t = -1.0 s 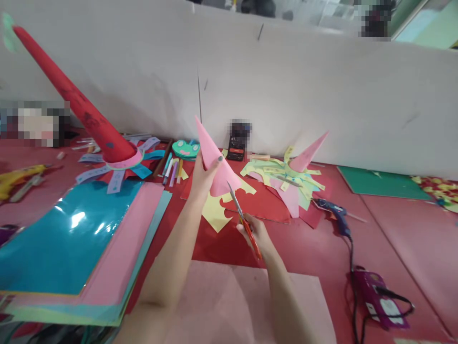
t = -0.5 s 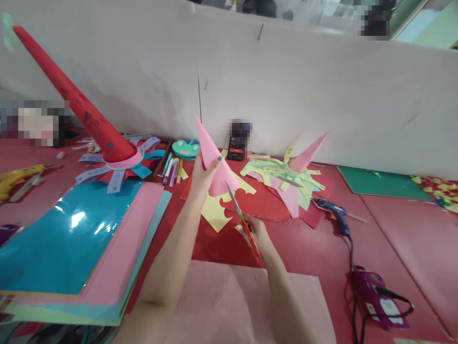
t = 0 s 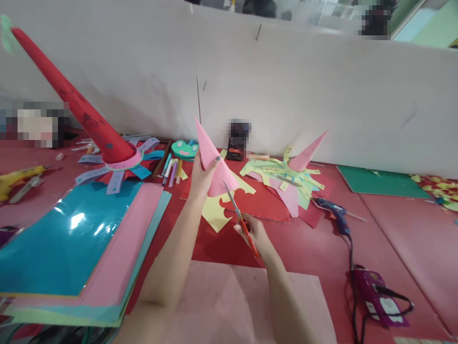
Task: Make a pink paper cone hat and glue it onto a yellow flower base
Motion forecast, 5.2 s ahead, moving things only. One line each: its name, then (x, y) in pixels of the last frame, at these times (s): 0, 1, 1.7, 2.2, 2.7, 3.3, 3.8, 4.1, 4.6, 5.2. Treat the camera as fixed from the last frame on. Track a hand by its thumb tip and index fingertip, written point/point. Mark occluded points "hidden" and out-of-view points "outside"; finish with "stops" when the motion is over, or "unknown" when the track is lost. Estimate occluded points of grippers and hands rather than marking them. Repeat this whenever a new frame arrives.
pink paper cone: (215, 165) (206, 165) (210, 165) (221, 171) (232, 171) (270, 168) (268, 169) (270, 169) (267, 167) (266, 164)
scissors with red and yellow handles: (242, 223) (253, 212) (289, 209) (285, 207) (294, 217) stops
left hand: (219, 157)/(209, 145) (207, 152)/(201, 150) (213, 153)/(206, 151) (229, 161)/(220, 149) (241, 169)/(231, 150) (255, 191)/(253, 179) (256, 195)/(252, 191) (258, 195)/(253, 193) (253, 191)/(252, 190) (254, 187)/(250, 189)
right hand: (231, 226)/(242, 229) (243, 213)/(257, 221) (283, 211)/(290, 209) (278, 202)/(279, 201) (243, 182)/(238, 173) (272, 169)/(266, 168) (269, 172)/(262, 167) (269, 173)/(264, 168) (266, 169)/(261, 167) (264, 170)/(259, 166)

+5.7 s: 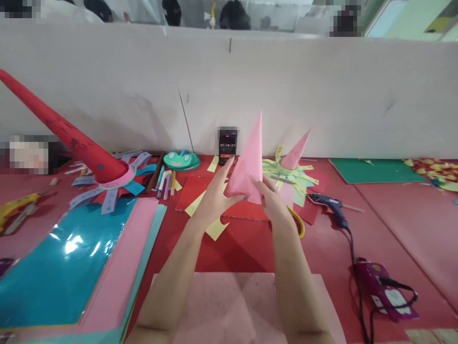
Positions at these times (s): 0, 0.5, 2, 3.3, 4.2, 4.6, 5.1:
pink paper cone: (249, 168) (235, 160) (231, 183) (240, 181) (237, 178) stops
left hand: (249, 196)/(234, 157) (239, 183)/(220, 152) (233, 204)/(231, 193) (230, 199)/(231, 206) (232, 198)/(234, 202) stops
right hand: (251, 177)/(247, 170) (264, 167)/(247, 171) (241, 199)/(236, 203) (244, 196)/(242, 197) (240, 198)/(237, 196) (240, 199)/(237, 198) (244, 196)/(243, 203)

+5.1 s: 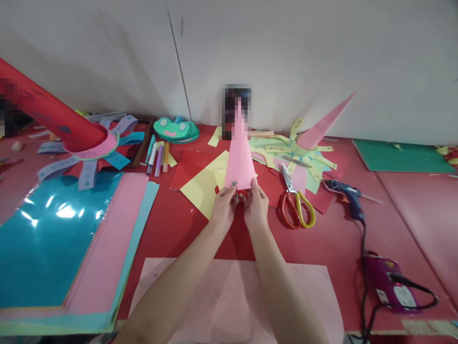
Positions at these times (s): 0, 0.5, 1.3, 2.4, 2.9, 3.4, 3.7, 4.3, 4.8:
left hand: (239, 181)/(238, 186) (234, 179)/(233, 186) (233, 179)/(234, 186) (232, 178)/(234, 184) (230, 177)/(232, 184) (230, 177)/(231, 184) (228, 177)/(230, 185) (236, 181)/(238, 187) (242, 185)/(244, 189)
right hand: (251, 179)/(248, 187) (245, 181)/(240, 182) (242, 183)/(237, 183) (247, 181)/(245, 187) (246, 180)/(243, 187) (246, 180)/(241, 185) (237, 185)/(233, 183) (245, 183)/(240, 185) (250, 181)/(246, 183)

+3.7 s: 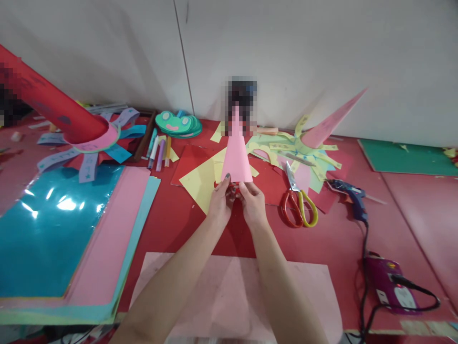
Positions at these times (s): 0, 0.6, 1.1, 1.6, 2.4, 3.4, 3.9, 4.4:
pink paper cone: (237, 154) (245, 154) (252, 155) (252, 154) (258, 152) (248, 155) (250, 152) (243, 152)
left hand: (231, 173)/(232, 181) (239, 177)/(240, 184) (245, 182)/(246, 186) (248, 182)/(248, 182) (242, 178)/(243, 186) (234, 174)/(237, 184) (235, 174)/(238, 184) unknown
right hand: (239, 182)/(236, 180) (247, 180)/(242, 181) (253, 178)/(248, 180) (252, 180)/(247, 177) (257, 176)/(252, 185) (250, 176)/(247, 188) stops

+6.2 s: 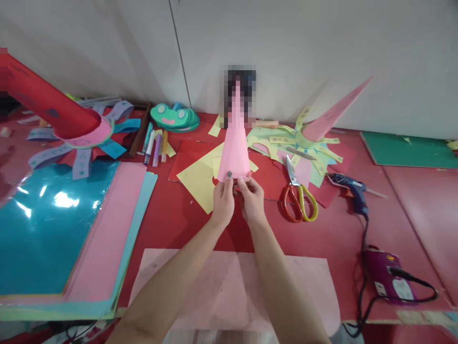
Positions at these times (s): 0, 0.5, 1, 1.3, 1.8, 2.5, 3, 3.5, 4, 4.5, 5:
pink paper cone: (235, 146) (240, 147) (242, 146) (239, 146) (241, 146) (232, 143) (226, 145) (228, 149) (229, 148) (229, 148) (226, 151)
left hand: (233, 171)/(242, 184) (237, 174)/(245, 188) (237, 175)/(250, 182) (236, 176)/(250, 182) (231, 175)/(246, 185) (221, 173)/(236, 184) (217, 170)/(238, 181) (216, 170)/(231, 187) (216, 171)/(238, 183) (226, 170)/(232, 189) (222, 169)/(229, 190)
right hand: (239, 178)/(236, 184) (242, 175)/(239, 183) (249, 174)/(241, 185) (246, 175)/(240, 185) (242, 175)/(241, 182) (240, 178)/(240, 186) (246, 177)/(239, 183) (237, 182)/(232, 184) (237, 179)/(238, 188) (238, 178)/(238, 187) (233, 183)/(232, 184)

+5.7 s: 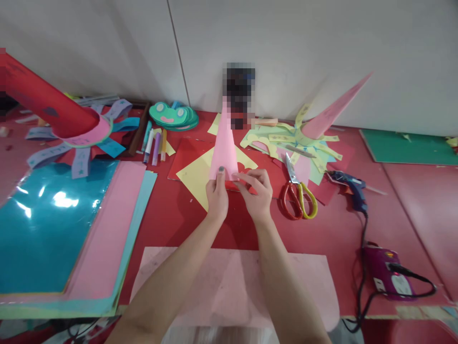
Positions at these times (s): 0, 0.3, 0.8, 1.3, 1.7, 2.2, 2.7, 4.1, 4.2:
pink paper cone: (225, 151) (225, 151) (227, 154) (228, 153) (232, 150) (254, 143) (251, 154) stops
left hand: (223, 166)/(224, 188) (222, 167)/(223, 186) (222, 167)/(224, 185) (223, 167)/(225, 186) (225, 167)/(229, 182) (239, 171)/(242, 175) (233, 167)/(236, 175) (227, 165)/(226, 167) (231, 166)/(229, 168)
right hand: (236, 180)/(234, 176) (238, 179)/(232, 179) (238, 179)/(232, 178) (238, 178)/(233, 177) (239, 175)/(238, 176) (241, 175)/(243, 175) (247, 173)/(249, 173) (246, 172)/(242, 175) (250, 170)/(247, 174)

